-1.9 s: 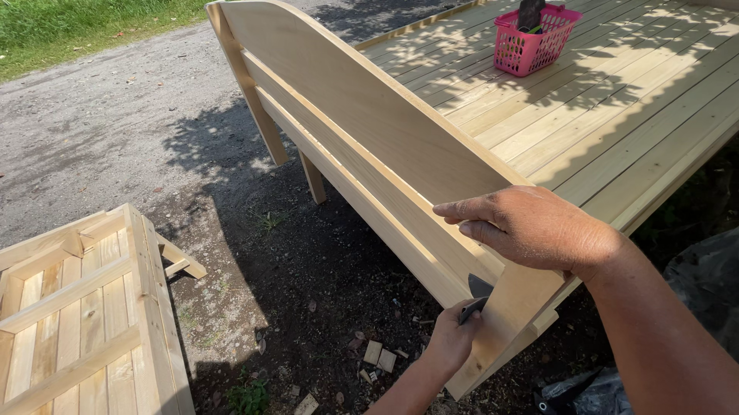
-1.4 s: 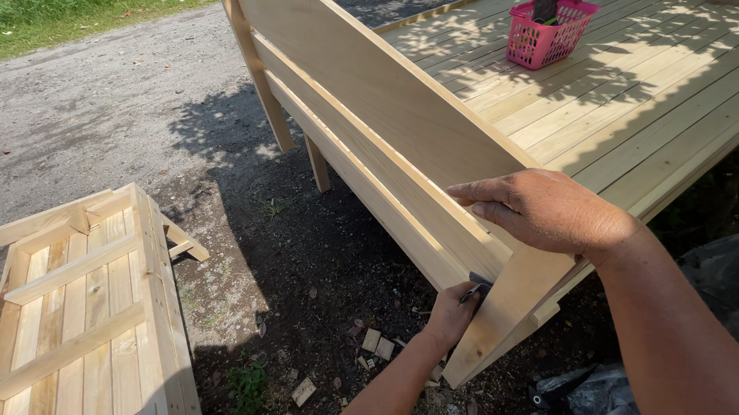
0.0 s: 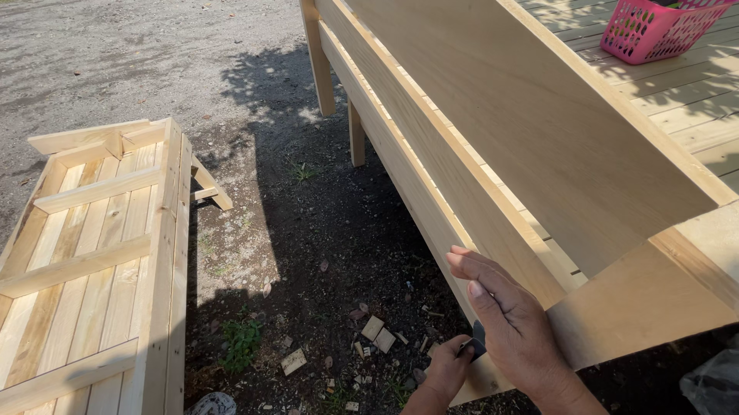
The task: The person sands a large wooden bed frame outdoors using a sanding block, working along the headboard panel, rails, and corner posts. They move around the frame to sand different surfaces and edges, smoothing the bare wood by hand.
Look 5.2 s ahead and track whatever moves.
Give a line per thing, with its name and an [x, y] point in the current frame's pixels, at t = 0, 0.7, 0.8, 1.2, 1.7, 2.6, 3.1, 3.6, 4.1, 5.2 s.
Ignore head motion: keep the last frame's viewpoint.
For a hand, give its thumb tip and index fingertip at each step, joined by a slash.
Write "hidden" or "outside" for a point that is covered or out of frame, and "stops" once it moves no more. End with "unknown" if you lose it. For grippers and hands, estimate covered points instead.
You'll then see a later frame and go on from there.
folded dark gray sandpaper sheet: [475, 340] [481, 310] [479, 309] [472, 326] [481, 314] [465, 313] [467, 333] [468, 334] [466, 329] [459, 329]
left hand: [474, 346]/[477, 340] [481, 318]/[489, 316] [474, 317]/[482, 318] [464, 332]/[468, 332] [482, 316]/[484, 327] [476, 314]/[475, 324] [472, 333]/[473, 340] [480, 332]/[476, 339] [475, 330]/[476, 334] [462, 323]/[469, 336]
right hand: [476, 281]/[453, 260] [473, 250]/[455, 226] [472, 244]/[456, 220] [467, 243]/[450, 224] [470, 212]/[435, 208] [446, 217]/[417, 223] [458, 257]/[427, 258] [460, 267]/[429, 265] stops

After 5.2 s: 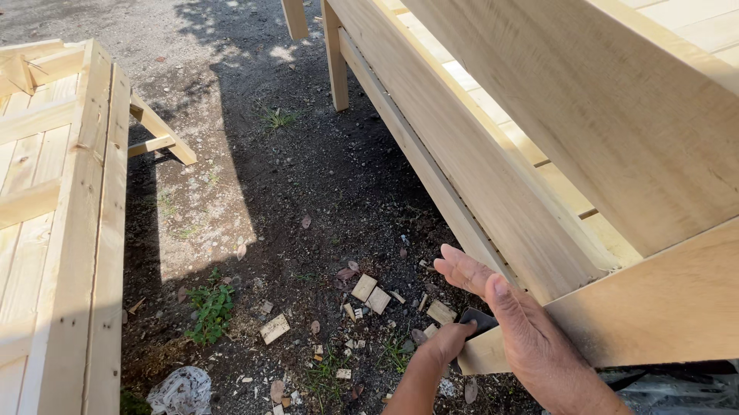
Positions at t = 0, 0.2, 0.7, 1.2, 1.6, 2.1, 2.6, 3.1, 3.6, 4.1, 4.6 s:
folded dark gray sandpaper sheet: [476, 322] [478, 317] [483, 316] [460, 327] [467, 329] [453, 323] [535, 239] [584, 140] outside outside outside
left hand: [480, 316]/[487, 329] [480, 312]/[494, 327] [480, 312]/[496, 330] [456, 323]/[473, 333] [465, 323]/[483, 326] [450, 316]/[467, 325] [554, 262]/[553, 234] [607, 182]/[578, 141] outside outside outside
right hand: [502, 270]/[449, 255] [510, 276]/[457, 254] [567, 280]/[498, 228] [573, 291]/[502, 230] [556, 279]/[488, 227] [529, 279]/[460, 238] unknown

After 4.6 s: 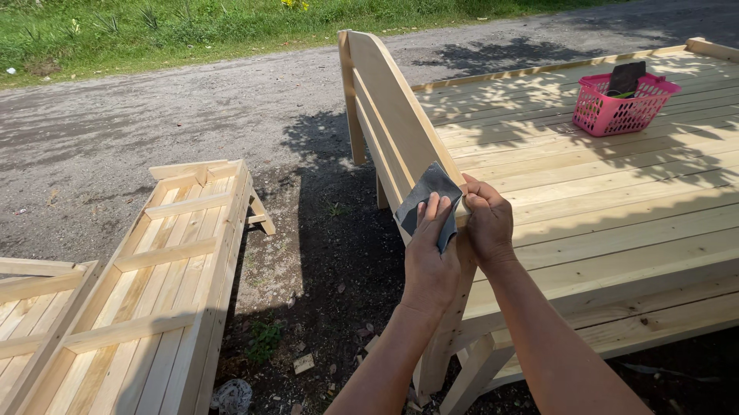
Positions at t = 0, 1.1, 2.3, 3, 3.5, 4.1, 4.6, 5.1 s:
folded dark gray sandpaper sheet: [430, 204] [425, 189] [439, 215] [434, 183] [439, 197] [441, 199] [443, 187] [456, 183]
left hand: [450, 228]/[448, 197] [433, 209]/[428, 189] [459, 244]/[459, 210] [451, 201]/[449, 179] [449, 233]/[460, 201] [457, 230]/[458, 199] [463, 209]/[462, 185] [476, 206]/[484, 191]
right hand: [471, 198]/[454, 191] [471, 194]/[455, 188] [478, 198]/[468, 178] [476, 197]/[469, 174] [479, 187]/[465, 168] [483, 191]/[468, 171] [490, 195]/[479, 177] [500, 193]/[489, 175]

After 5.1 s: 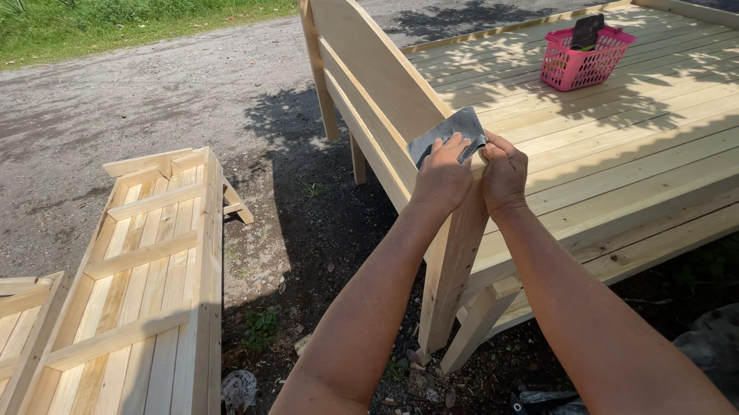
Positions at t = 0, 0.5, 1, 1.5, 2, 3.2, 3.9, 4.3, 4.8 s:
folded dark gray sandpaper sheet: [447, 138] [445, 147] [419, 151] [422, 150] [424, 149] [419, 229] [411, 171] [411, 195] [414, 157]
left hand: [469, 159]/[475, 143] [467, 173]/[467, 157] [439, 163]/[439, 163] [426, 159]/[422, 158] [420, 156]/[417, 171] [440, 240]/[421, 214] [408, 184]/[413, 194] [414, 194]/[418, 201] [419, 165]/[426, 169]
right hand: [489, 145]/[476, 129] [489, 146]/[479, 122] [467, 149]/[455, 122] [467, 152]/[453, 127] [474, 154]/[458, 130] [474, 149]/[456, 133] stops

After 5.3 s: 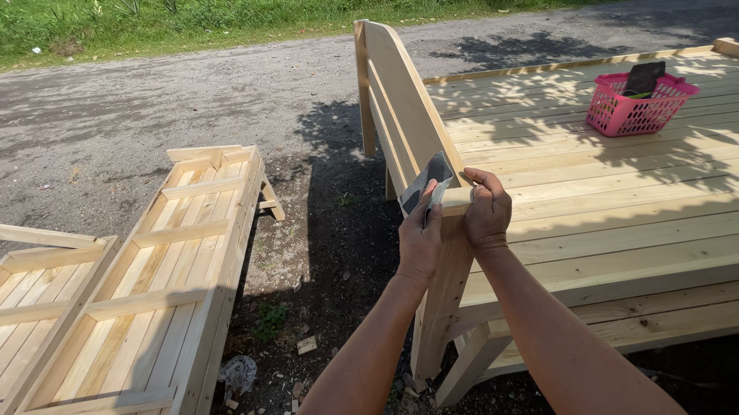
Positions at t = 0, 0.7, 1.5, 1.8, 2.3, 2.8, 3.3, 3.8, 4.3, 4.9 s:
folded dark gray sandpaper sheet: [426, 188] [432, 175] [440, 178] [423, 216] [436, 227] [425, 252] [421, 264] [425, 274] [429, 300] [426, 330]
left hand: [438, 203]/[437, 192] [453, 195]/[453, 173] [460, 194]/[464, 185] [439, 235]/[430, 214] [465, 252]/[434, 224] [433, 260]/[430, 251] [426, 272]/[430, 276] [437, 281]/[432, 269] [434, 302]/[438, 296] [434, 326]/[442, 331]
right hand: [483, 188]/[468, 173] [487, 187]/[471, 173] [488, 187]/[486, 158] [489, 189]/[477, 169] [492, 190]/[477, 174] [497, 192]/[482, 175] [498, 193]/[484, 177] [500, 199]/[486, 185] [451, 260]/[433, 252] [443, 287]/[443, 251]

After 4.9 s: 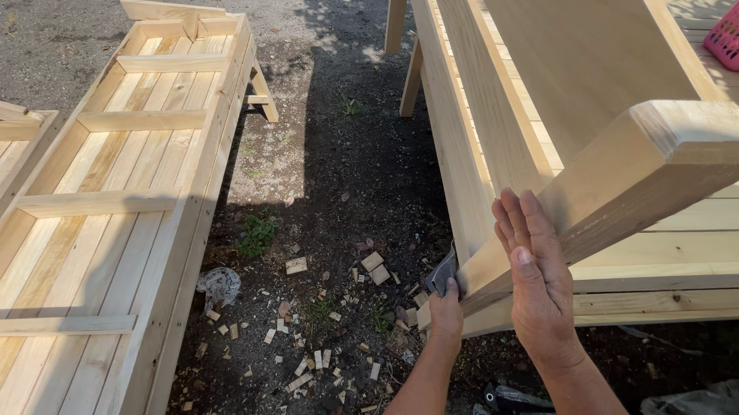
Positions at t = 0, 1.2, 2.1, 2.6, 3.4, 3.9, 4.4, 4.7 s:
folded dark gray sandpaper sheet: [442, 274] [460, 261] [428, 251] [499, 227] [457, 262] [449, 282] [447, 297] [446, 299]
left hand: [454, 272]/[460, 277] [459, 268]/[459, 273] [428, 276]/[427, 251] [479, 265]/[482, 262] [460, 278]/[464, 277] [451, 285]/[457, 288] [447, 298]/[454, 300] [440, 305]/[447, 309]
right hand: [521, 248]/[525, 195] [513, 249]/[504, 204] [453, 225]/[442, 218] [449, 242]/[435, 223] [470, 235]/[451, 213] [467, 242]/[450, 218] [472, 248]/[454, 222] [475, 256]/[467, 219]

